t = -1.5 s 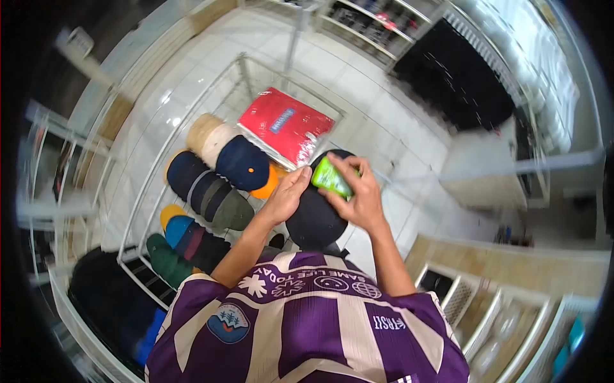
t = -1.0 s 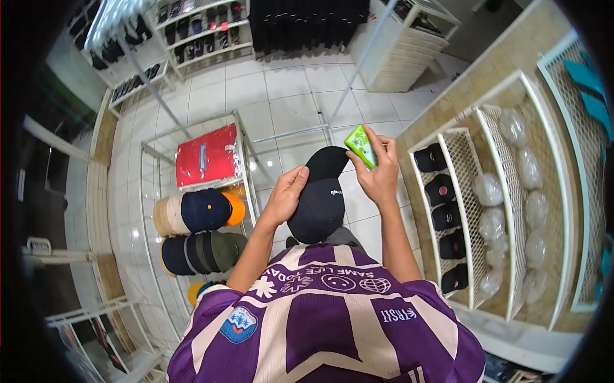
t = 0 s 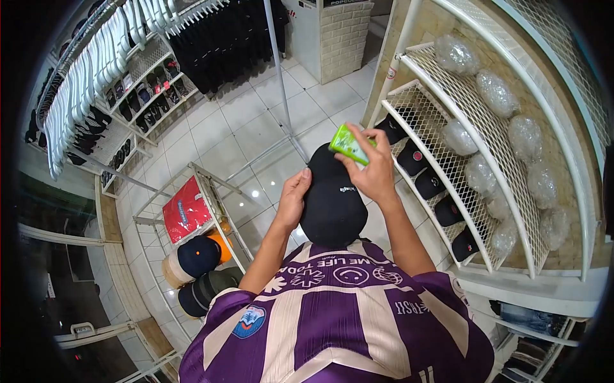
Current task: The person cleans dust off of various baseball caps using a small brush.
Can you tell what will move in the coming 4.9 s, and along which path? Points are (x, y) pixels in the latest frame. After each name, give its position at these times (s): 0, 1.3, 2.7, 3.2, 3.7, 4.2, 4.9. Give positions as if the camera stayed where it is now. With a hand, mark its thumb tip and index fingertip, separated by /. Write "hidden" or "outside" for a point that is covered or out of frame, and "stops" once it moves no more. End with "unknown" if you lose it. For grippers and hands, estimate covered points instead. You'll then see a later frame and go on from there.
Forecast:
black baseball cap with green and white lettering: (333, 199) (327, 203) (315, 197) (313, 207) (312, 207) (328, 196) (331, 203)
small green brush: (352, 145) (355, 149) (338, 156) (322, 145) (310, 161) (335, 153) (317, 164)
left hand: (307, 169)/(327, 173) (298, 179)/(312, 176) (277, 181)/(293, 176) (286, 186)/(301, 182) (284, 184)/(298, 178) (301, 191)/(299, 177) (310, 207)/(310, 199)
right hand: (341, 158)/(349, 125) (341, 167)/(347, 135) (327, 170)/(335, 137) (310, 163)/(315, 130) (306, 175)/(306, 140) (333, 163)/(328, 133) (319, 183)/(303, 151)

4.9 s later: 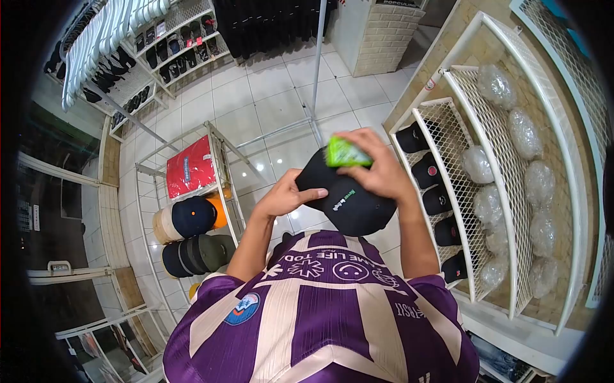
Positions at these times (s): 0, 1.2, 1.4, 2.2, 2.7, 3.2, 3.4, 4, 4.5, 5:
black baseball cap with green and white lettering: (349, 195) (352, 206) (348, 193) (348, 200) (345, 190) (345, 195) (345, 178) (340, 189) (332, 182) (325, 182)
small green brush: (347, 153) (337, 173) (376, 145) (344, 173) (379, 147) (346, 168) (398, 139) (371, 157) (386, 146) (358, 155)
left hand: (328, 194)/(329, 186) (327, 197)/(327, 189) (322, 193)/(322, 187) (325, 196)/(325, 192) (323, 196)/(324, 188) (327, 193)/(327, 188) (321, 189)/(321, 185) (334, 169)/(343, 162) (318, 173)/(324, 160) (314, 168)/(323, 158)
right hand: (344, 172)/(338, 137) (342, 183)/(332, 148) (363, 162)/(363, 127) (346, 191)/(332, 155) (374, 162)/(372, 130) (346, 182)/(341, 145) (387, 150)/(396, 122) (371, 177)/(361, 137) (375, 152)/(381, 125) (346, 168)/(356, 133)

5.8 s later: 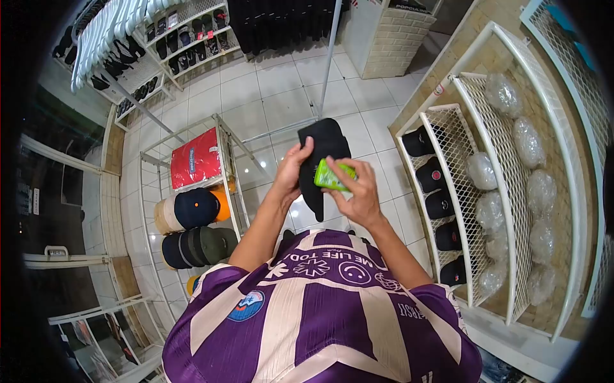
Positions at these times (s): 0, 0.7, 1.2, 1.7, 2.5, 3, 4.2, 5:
black baseball cap with green and white lettering: (322, 154) (327, 162) (323, 168) (314, 140) (336, 173) (335, 190) (340, 159) (338, 177)
small green brush: (335, 176) (377, 146) (360, 148) (353, 178) (362, 141) (347, 152) (381, 164) (359, 145)
left hand: (310, 134)/(321, 137) (304, 139)/(321, 137) (306, 142)/(321, 140) (295, 143)/(294, 123) (332, 188)/(334, 165) (336, 191)/(338, 178) (333, 177)/(334, 160) (336, 191)/(337, 177)
right hand: (326, 189)/(328, 157) (362, 156)/(379, 132) (358, 149)/(366, 123) (362, 167)/(343, 161) (349, 151)/(364, 124) (337, 162)/(344, 134) (378, 158)/(379, 146) (350, 151)/(358, 127)

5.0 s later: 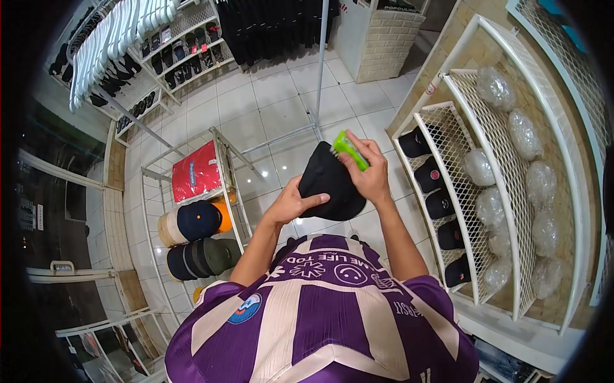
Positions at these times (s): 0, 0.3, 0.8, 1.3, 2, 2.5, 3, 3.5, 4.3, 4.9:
black baseball cap with green and white lettering: (330, 184) (327, 182) (322, 188) (324, 171) (325, 191) (318, 187) (323, 162) (321, 186) (325, 179) (335, 162)
small green brush: (349, 151) (348, 143) (342, 149) (365, 165) (343, 149) (337, 164) (363, 167) (347, 163) (345, 169) (380, 160)
left hand: (329, 198)/(329, 184) (324, 199)/(325, 180) (320, 202)/(323, 179) (314, 193)/(312, 166) (324, 209)/(327, 182) (324, 202)/(325, 176) (313, 189)/(310, 162) (327, 201)/(330, 189) (330, 192)/(332, 180) (329, 183)/(326, 157)
right hand: (340, 158)/(347, 134) (338, 151)/(345, 127) (333, 158)/(340, 133) (358, 166)/(361, 146) (330, 156)/(340, 131) (328, 171)/(335, 143) (352, 175)/(364, 149) (338, 169)/(350, 141) (334, 179)/(346, 150) (374, 162)/(384, 137)

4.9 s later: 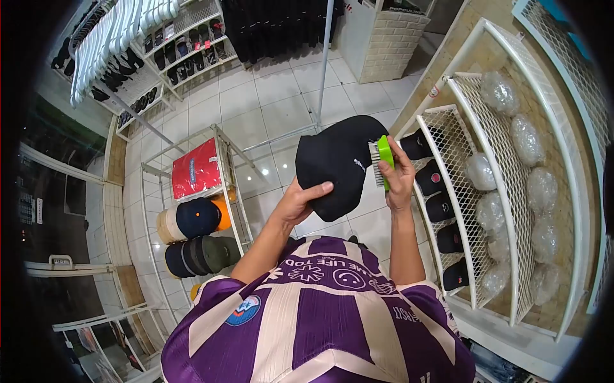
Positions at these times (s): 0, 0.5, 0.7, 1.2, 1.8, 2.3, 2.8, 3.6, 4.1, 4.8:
black baseball cap with green and white lettering: (337, 164) (334, 190) (334, 200) (328, 184) (334, 188) (318, 178) (320, 166) (321, 178) (323, 184) (326, 203)
small green brush: (382, 163) (374, 178) (358, 177) (355, 171) (372, 171) (383, 161) (370, 167) (353, 165) (366, 158) (330, 156)
left hand: (330, 185)/(328, 159) (317, 189)/(327, 176) (326, 183)/(335, 180) (305, 165)/(320, 168) (321, 194)/(323, 181) (293, 175)/(294, 155) (302, 164)/(304, 146) (316, 173)/(315, 158) (310, 178)/(312, 165) (328, 187)/(326, 181)
right hand: (375, 165)/(387, 139) (364, 190)/(370, 159) (349, 192)/(351, 161) (345, 184)/(352, 155) (370, 169)/(371, 150) (372, 171)/(382, 142) (358, 179)/(373, 147) (342, 176)/(350, 151) (356, 162)/(366, 145) (322, 169)/(327, 136)

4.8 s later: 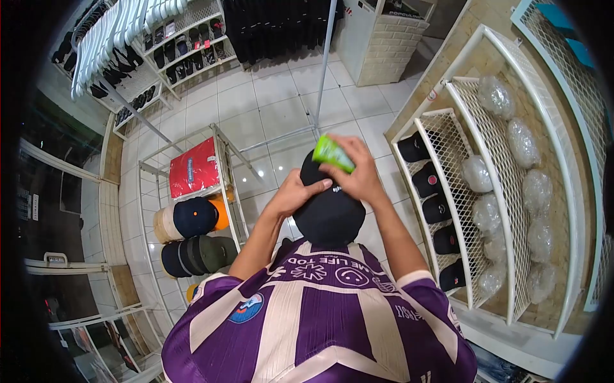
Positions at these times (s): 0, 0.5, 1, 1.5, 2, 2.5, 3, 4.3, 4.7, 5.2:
black baseball cap with green and white lettering: (328, 202) (323, 189) (311, 171) (320, 164) (342, 183) (336, 202) (341, 191) (340, 178) (330, 165) (358, 172)
small green brush: (333, 155) (345, 156) (357, 173) (358, 178) (375, 144) (342, 160) (365, 153) (377, 150) (393, 143) (376, 151)
left hand: (330, 185)/(328, 180) (314, 174)/(316, 167) (300, 164)/(301, 150) (301, 149)/(308, 152) (324, 170)/(311, 170) (328, 170)/(318, 176) (326, 173)/(316, 179) (317, 170)/(316, 158) (304, 161)/(297, 153) (334, 179)/(319, 149)
right hand: (325, 168)/(331, 136) (339, 166)/(345, 145) (349, 179)/(352, 160) (357, 185)/(361, 156) (361, 159)/(362, 144) (339, 159)/(356, 140) (355, 153)/(376, 146) (365, 148)/(391, 148) (379, 143)/(402, 144) (371, 149)/(383, 144)

